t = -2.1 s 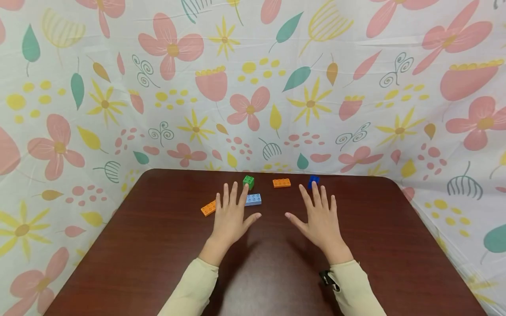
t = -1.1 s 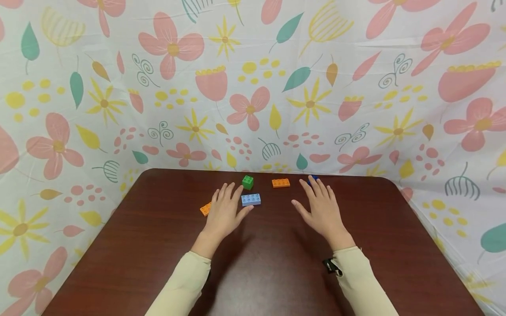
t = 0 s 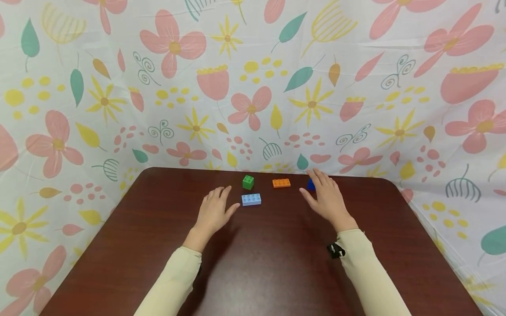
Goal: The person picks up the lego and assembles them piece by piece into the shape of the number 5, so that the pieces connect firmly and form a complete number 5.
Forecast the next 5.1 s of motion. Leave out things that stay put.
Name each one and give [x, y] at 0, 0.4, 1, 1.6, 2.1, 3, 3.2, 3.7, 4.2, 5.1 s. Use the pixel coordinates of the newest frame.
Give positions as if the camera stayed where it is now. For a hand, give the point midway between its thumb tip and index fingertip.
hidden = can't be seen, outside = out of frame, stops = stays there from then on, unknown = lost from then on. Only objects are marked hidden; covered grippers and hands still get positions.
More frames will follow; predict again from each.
flat orange lego plate: [212, 208] [212, 208] [212, 208] [212, 208] [213, 204] [213, 203] [213, 203] [214, 205] [214, 204] [223, 203]
left hand: [243, 196] [238, 196] [232, 198] [226, 202] [221, 204] [219, 208] [219, 208] [220, 209] [220, 207] [228, 205]

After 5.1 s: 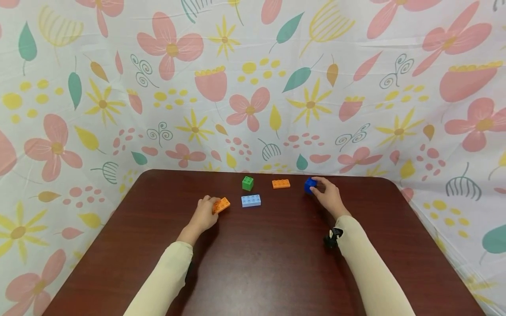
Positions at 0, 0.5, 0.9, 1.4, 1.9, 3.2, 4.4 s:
flat orange lego plate: [221, 205] [228, 205] [235, 208] [247, 212] [254, 217] [270, 229] [271, 233]
dark blue square lego brick: [311, 186] [309, 186] [305, 185] [303, 187] [303, 192] [292, 206] [290, 216]
left hand: [227, 206] [235, 207] [242, 209] [253, 214] [261, 218] [276, 229] [277, 233]
right hand: [320, 182] [319, 183] [314, 182] [313, 185] [312, 190] [301, 205] [299, 214]

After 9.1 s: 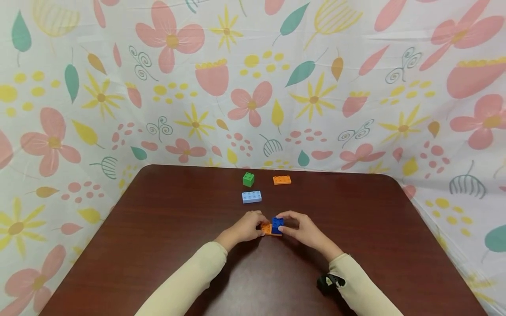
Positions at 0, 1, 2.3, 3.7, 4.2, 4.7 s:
left hand: [276, 229] [276, 228] [261, 198] [259, 202] [260, 203] [259, 207]

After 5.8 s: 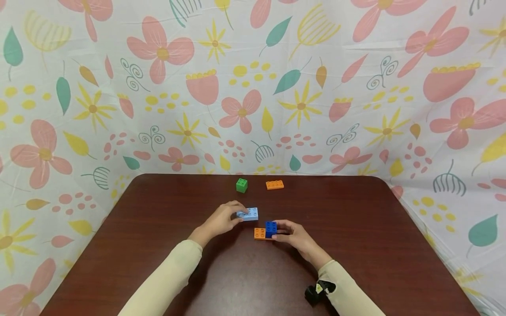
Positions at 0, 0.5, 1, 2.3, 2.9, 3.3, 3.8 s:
light blue long lego brick: [247, 214] [253, 217] [259, 221] [265, 224] stops
left hand: [254, 217] [260, 220] [265, 224] [273, 227] stops

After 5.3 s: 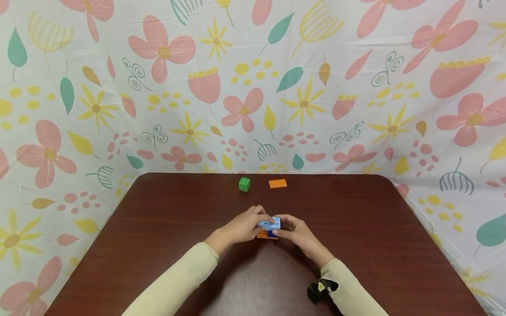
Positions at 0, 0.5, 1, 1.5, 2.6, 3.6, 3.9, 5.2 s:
left hand: [277, 227] [278, 227] [276, 220] [269, 207] [250, 185] [253, 183] [253, 184] [253, 189]

